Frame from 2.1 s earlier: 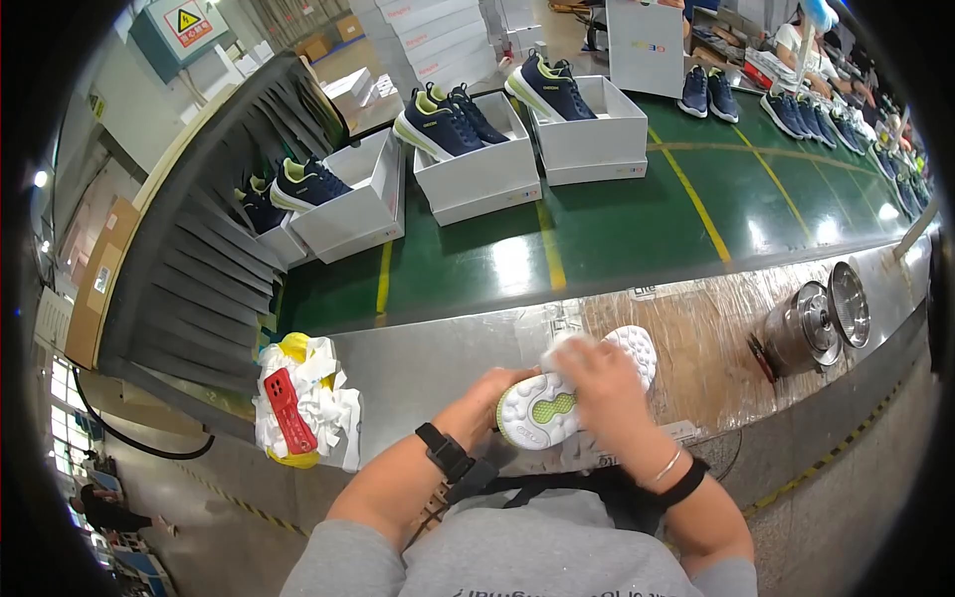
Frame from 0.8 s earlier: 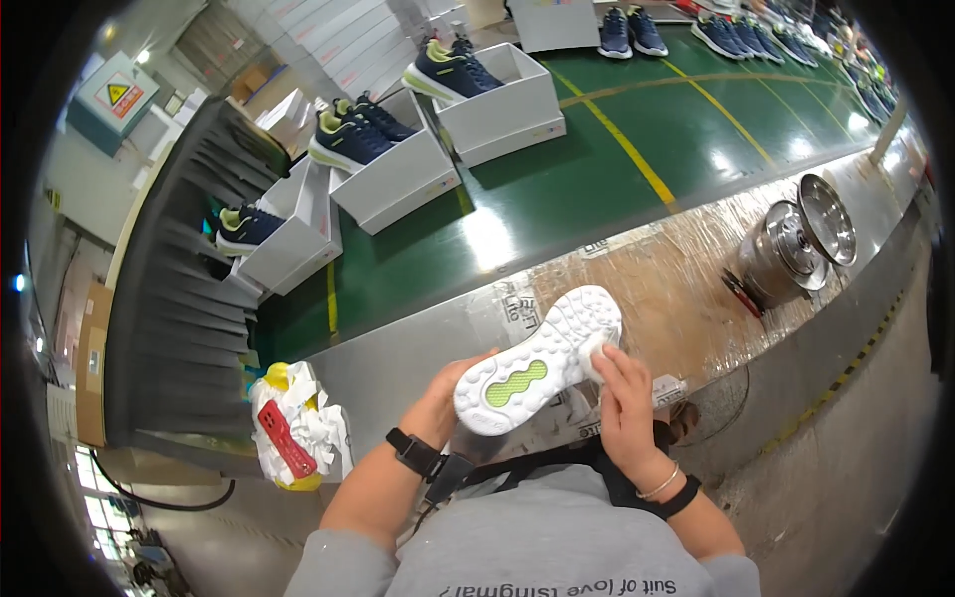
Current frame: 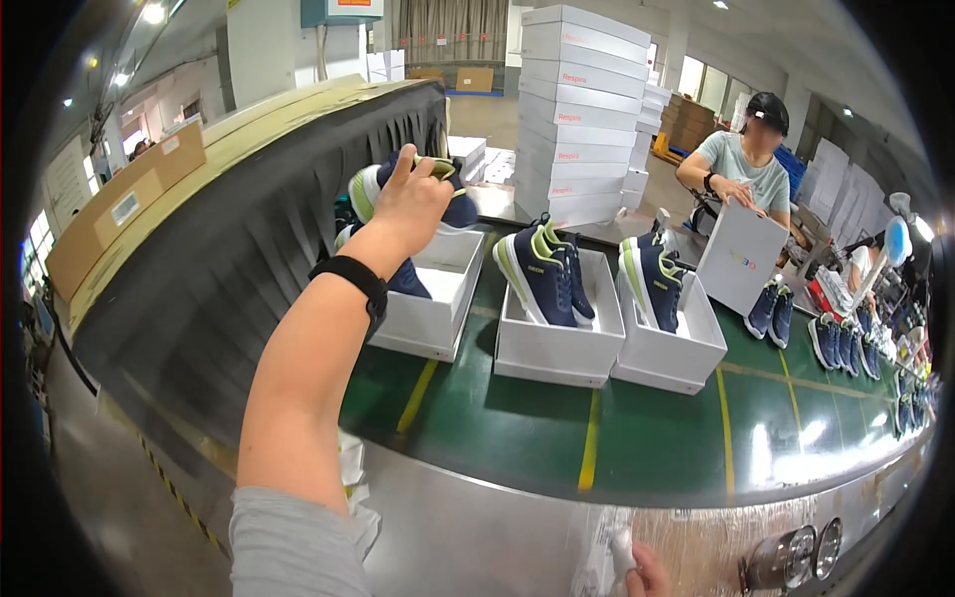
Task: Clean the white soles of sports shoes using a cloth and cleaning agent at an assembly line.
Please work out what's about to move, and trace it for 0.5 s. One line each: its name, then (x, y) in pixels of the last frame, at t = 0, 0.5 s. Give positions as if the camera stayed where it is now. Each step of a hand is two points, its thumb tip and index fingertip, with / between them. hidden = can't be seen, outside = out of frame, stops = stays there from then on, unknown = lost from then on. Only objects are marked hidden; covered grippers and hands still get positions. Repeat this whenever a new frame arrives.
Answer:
white cleaning cloth: (622, 552) (639, 522)
single navy sports shoe: (415, 194) (423, 252)
left hand: (434, 206)/(438, 196) (428, 248)/(423, 245)
right hand: (632, 573)/(633, 550) (646, 545)/(648, 526)

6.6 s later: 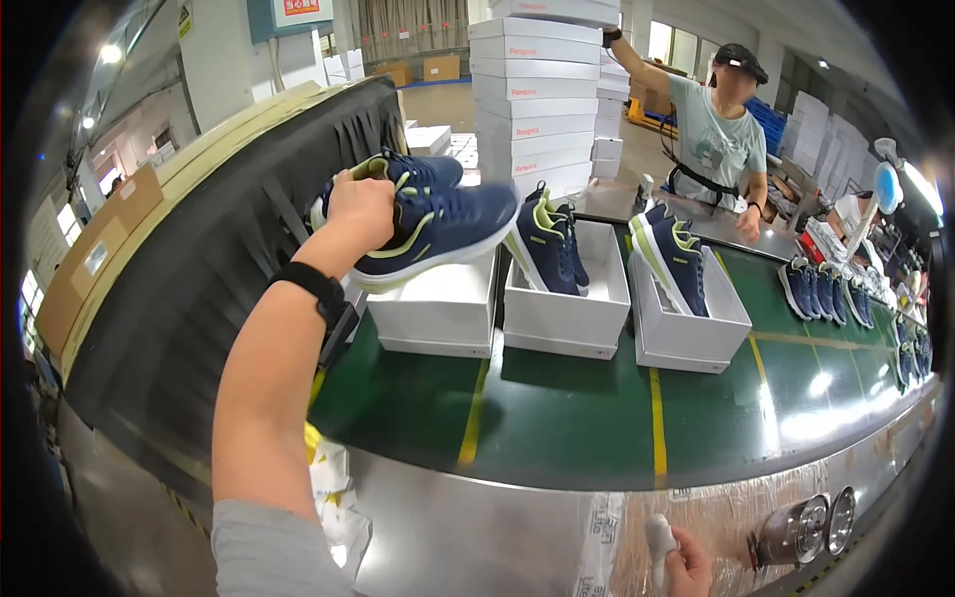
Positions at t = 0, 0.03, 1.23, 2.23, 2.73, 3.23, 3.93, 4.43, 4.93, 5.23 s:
white cleaning cloth: (660, 543) (659, 541) (643, 512) outside (687, 546) (687, 550) outside outside (620, 497) (611, 524)
pair of navy sports shoes: (422, 221) (413, 220) hidden (349, 266) stops
pair of navy sports shoes: (546, 245) (546, 245) (506, 255) (645, 551) (587, 581) (577, 575) (620, 568) (618, 582) (603, 595) (598, 596)
left hand: (376, 220)/(379, 216) (378, 213)/(379, 212) (470, 220)/(472, 208) (601, 537)/(615, 553) (494, 579)/(511, 593) (529, 563)/(547, 574) (561, 557)/(585, 564) (521, 583)/(543, 589) (548, 581)/(568, 582) (505, 588)/(523, 588)
right hand: (673, 552)/(672, 530) (672, 549)/(672, 528) (651, 525)/(653, 505) outside (687, 567)/(686, 547) (687, 568)/(690, 549) outside outside (639, 511)/(619, 493) (632, 538)/(611, 520)

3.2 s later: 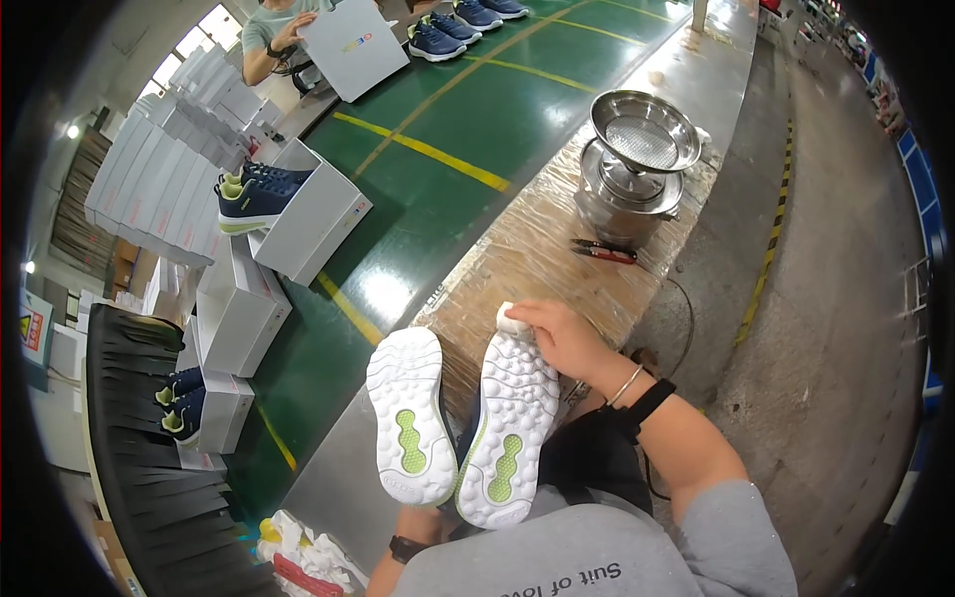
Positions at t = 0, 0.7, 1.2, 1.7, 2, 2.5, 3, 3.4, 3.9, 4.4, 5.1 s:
white cleaning cloth: (510, 318) (479, 462) (463, 475) (394, 346) (393, 378) (393, 450) (490, 392) (439, 393) (426, 365) (422, 338) (465, 290)
pair of navy sports shoes: (460, 424) (460, 393) (490, 399) (523, 409) (528, 411) (507, 393) (342, 345) (184, 363) (169, 336) (172, 360) (172, 360)
pair of navy sports shoes: (261, 196) (261, 196) (261, 196) (261, 196) (261, 196) (261, 196) (261, 196) (261, 196) (261, 196) (261, 196) (216, 235)
left hand: (428, 447)/(453, 440) (425, 426)/(443, 414) (432, 470)/(448, 460) (467, 443)/(481, 428) (454, 476)/(467, 462) (466, 449)/(475, 433) (340, 460)/(333, 440) (199, 401)/(193, 384) (163, 334)/(163, 335) (202, 240)/(201, 231) (202, 238)/(201, 234)
right hand: (537, 330)/(513, 315) (529, 487)/(487, 484) (533, 482)/(472, 493) (418, 339)/(390, 343) (424, 369)/(386, 376) (445, 456)/(401, 469) (551, 411)/(495, 413) (489, 396)/(445, 397) (459, 371)/(428, 363) (449, 347)/(424, 339) (499, 318)/(467, 290)

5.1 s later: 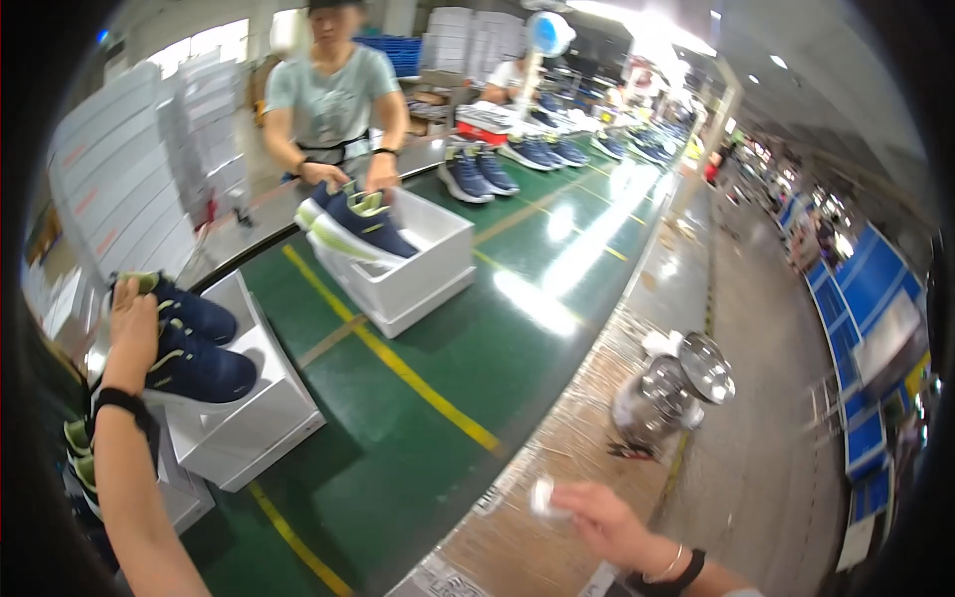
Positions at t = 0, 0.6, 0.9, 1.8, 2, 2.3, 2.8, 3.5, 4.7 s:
white cleaning cloth: (545, 498) (660, 370) (670, 363) (538, 505) (532, 583) (530, 536) (575, 536) outside (403, 558)
pair of navy sports shoes: (182, 340) (313, 492) (429, 544) (446, 582) (446, 591) outside (450, 596) (499, 569) (521, 582)
left hand: (146, 315)/(146, 309) (212, 495)/(211, 467) outside/(386, 579) outside outside outside outside outside/(510, 594) outside/(495, 589)
right hand: (579, 520)/(557, 501) (673, 384)/(660, 371) (682, 373)/(670, 363) (562, 511)/(538, 505) (566, 588)/(541, 592) (561, 555)/(537, 556) (598, 547)/(583, 536) outside (435, 552)/(406, 559)

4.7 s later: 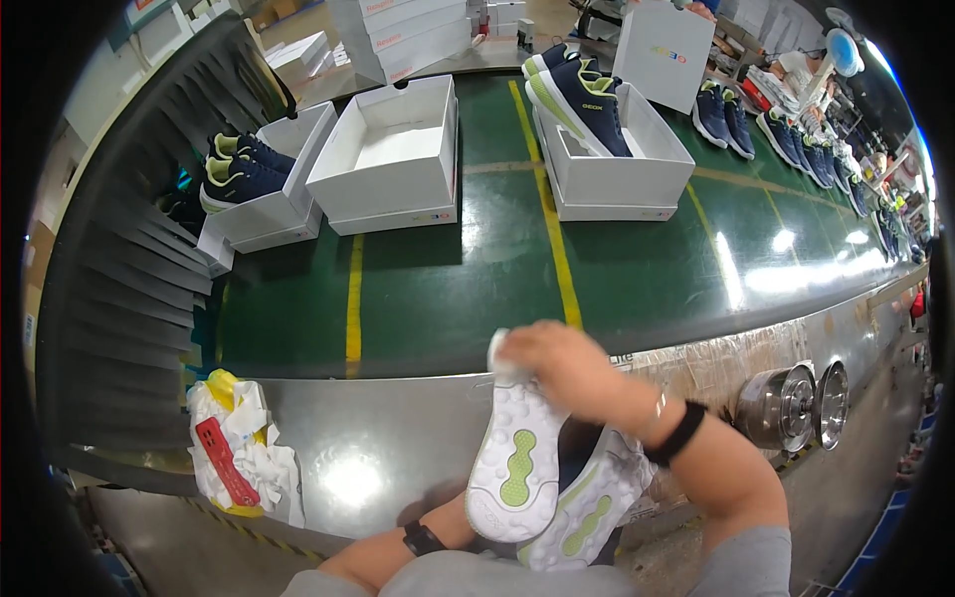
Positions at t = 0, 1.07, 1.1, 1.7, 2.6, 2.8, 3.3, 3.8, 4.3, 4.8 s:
white cleaning cloth: (504, 355) (563, 408) (556, 421) (650, 506) (647, 404) (645, 398) (655, 410) (849, 401) (802, 376) (812, 398)
pair of navy sports shoes: (552, 470) (566, 451) (563, 449) (452, 223) (340, 168) (279, 171) stops
pair of navy sports shoes: (576, 101) (576, 101) (576, 101) (576, 101) (576, 101) (576, 101) (541, 127) (559, 40) (568, 418) (538, 441)
left hand: (515, 462)/(533, 454) (546, 423)/(569, 415) (544, 423)/(568, 415) (399, 259)/(409, 233) (317, 128)/(317, 124) (492, 71)/(495, 56) (536, 85)/(528, 82) (488, 20)/outside (518, 414)/(519, 394) (437, 498)/(472, 467)
right hand: (533, 370)/(506, 357) (596, 431)/(567, 403) (589, 454)/(557, 423) (665, 519)/(661, 493) (662, 410)/(658, 390) (656, 405)/(652, 385) (668, 416)/(668, 396) (840, 424)/(855, 404) (794, 402)/(793, 379) (813, 421)/(818, 401)

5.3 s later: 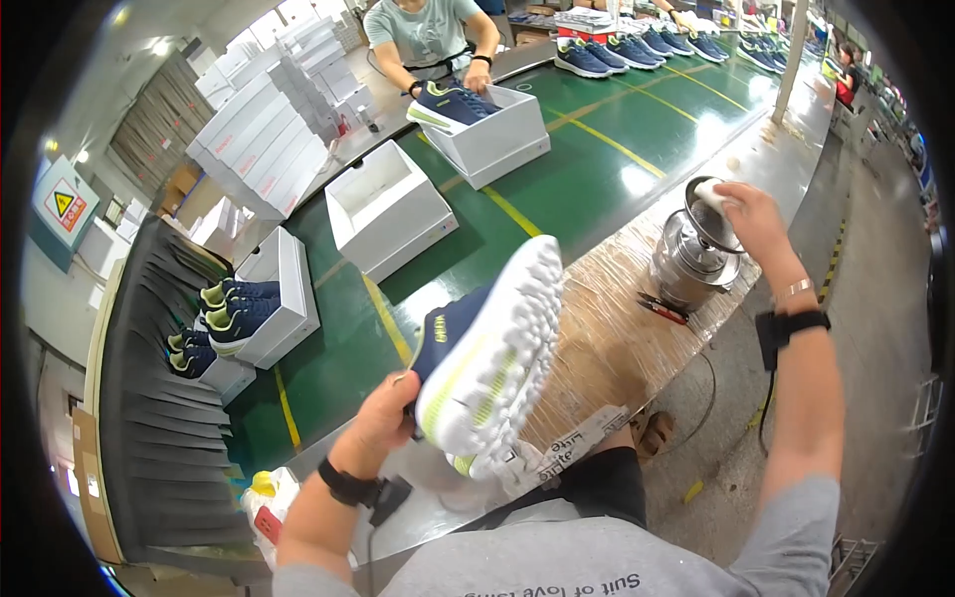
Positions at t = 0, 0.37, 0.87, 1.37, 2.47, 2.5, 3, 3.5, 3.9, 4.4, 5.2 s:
white cleaning cloth: (710, 194) (520, 405) (508, 390) (539, 336) (533, 366) (518, 388) (473, 467) (545, 419) (520, 395) (548, 356) (566, 339)
pair of navy sports shoes: (486, 355) (491, 405) (492, 408) (493, 410) (495, 400) (497, 398) (507, 392) (499, 400) stops
left hand: (419, 377)/(452, 370) (431, 420)/(458, 406) unknown
right hand: (727, 208)/(716, 192) (573, 421)/(545, 403) (541, 405)/(519, 394) (560, 353)/(540, 342) (563, 403)/(539, 388) (549, 423)/(520, 408) (511, 497)/(480, 491) (578, 449)/(548, 437) (547, 430)/(517, 419) (565, 392)/(544, 368) (583, 371)/(564, 352)

